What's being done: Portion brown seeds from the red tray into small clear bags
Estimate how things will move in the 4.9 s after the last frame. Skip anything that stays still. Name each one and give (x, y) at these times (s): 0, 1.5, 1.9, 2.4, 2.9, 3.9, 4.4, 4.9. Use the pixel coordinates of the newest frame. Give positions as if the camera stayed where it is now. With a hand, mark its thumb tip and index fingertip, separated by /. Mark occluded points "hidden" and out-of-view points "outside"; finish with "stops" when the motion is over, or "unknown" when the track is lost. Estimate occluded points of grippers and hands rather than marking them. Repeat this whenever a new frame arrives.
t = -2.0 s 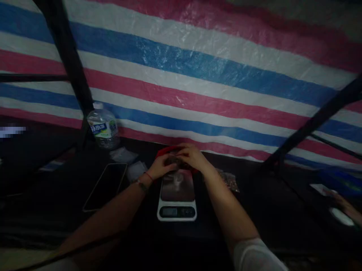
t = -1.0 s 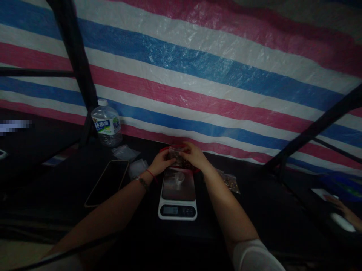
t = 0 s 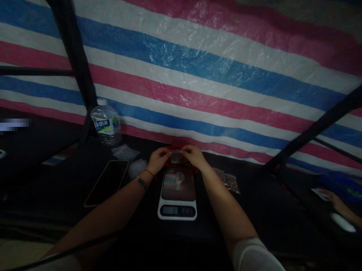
small clear bag of seeds: (176, 157) (175, 160) (174, 161) (178, 157) (188, 164) (205, 175) (202, 177) (202, 176)
left hand: (171, 152)/(170, 154) (173, 154)/(173, 154) (173, 155)/(174, 155) (172, 152)/(172, 152) (172, 152)/(171, 145) (172, 155)/(175, 151) (151, 139)/(153, 138) (156, 177)/(148, 181)
right hand: (181, 151)/(181, 153) (177, 154)/(177, 155) (175, 155)/(173, 155) (181, 150)/(183, 152) unknown

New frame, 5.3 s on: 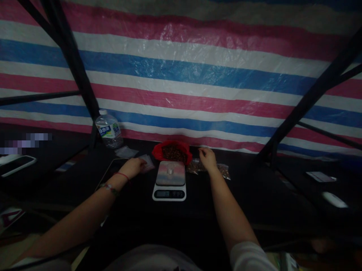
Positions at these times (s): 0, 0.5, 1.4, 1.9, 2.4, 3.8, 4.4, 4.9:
small empty clear bag: hidden (145, 162) (149, 137) (152, 141) (153, 142) (151, 144) (149, 153) (148, 161)
left hand: (145, 166)/(146, 168) (152, 169)/(144, 172) (151, 142)/(154, 143) (159, 147)/(161, 148) (159, 148)/(162, 148) (163, 151)/(164, 154) (168, 158)/(169, 143) (163, 155)/(161, 152)
right hand: (201, 151)/(197, 150) (199, 151)/(196, 151) (176, 150)/(173, 146) (162, 148)/(158, 147) (163, 150)/(163, 152) (166, 152)/(163, 152) (166, 151)/(163, 151) (179, 152)/(173, 152)

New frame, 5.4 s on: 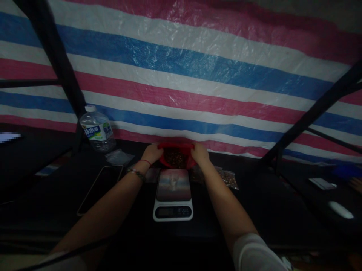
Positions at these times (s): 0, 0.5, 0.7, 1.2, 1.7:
right hand: (193, 149)/(191, 147) (195, 148)/(193, 147) (186, 154)/(191, 147) (189, 148)/(187, 144) (186, 151)/(182, 151)

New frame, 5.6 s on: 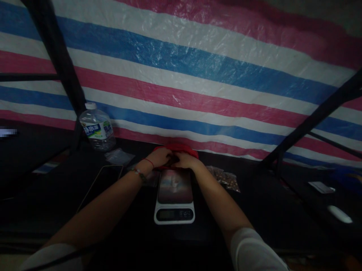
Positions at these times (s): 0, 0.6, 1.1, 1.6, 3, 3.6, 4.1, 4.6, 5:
small clear measuring cup: (175, 183) (172, 154) (168, 159) stops
right hand: (173, 166)/(170, 157) (174, 162)/(170, 161) (177, 155)/(173, 154) (170, 156)/(167, 155) (178, 159)/(172, 160) (174, 153)/(168, 151) (176, 164)/(174, 164) (172, 154)/(168, 152) (173, 155)/(167, 151)

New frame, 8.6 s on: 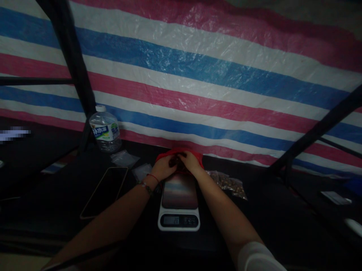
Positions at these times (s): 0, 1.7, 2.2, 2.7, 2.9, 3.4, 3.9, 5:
small empty clear bag: hidden hidden hidden hidden hidden (155, 169) (176, 158) (173, 161)
small clear measuring cup: (173, 162) (178, 169) (181, 186) stops
left hand: (176, 166)/(177, 158) (179, 174)/(184, 167) (175, 190)/(183, 170) unknown
right hand: (179, 155)/(175, 153) (183, 154)/(178, 154) (180, 158)/(176, 159) (179, 159)/(175, 156) (178, 159)/(174, 158) (178, 158)/(175, 159) (178, 159)/(175, 161) (182, 189)/(179, 172)

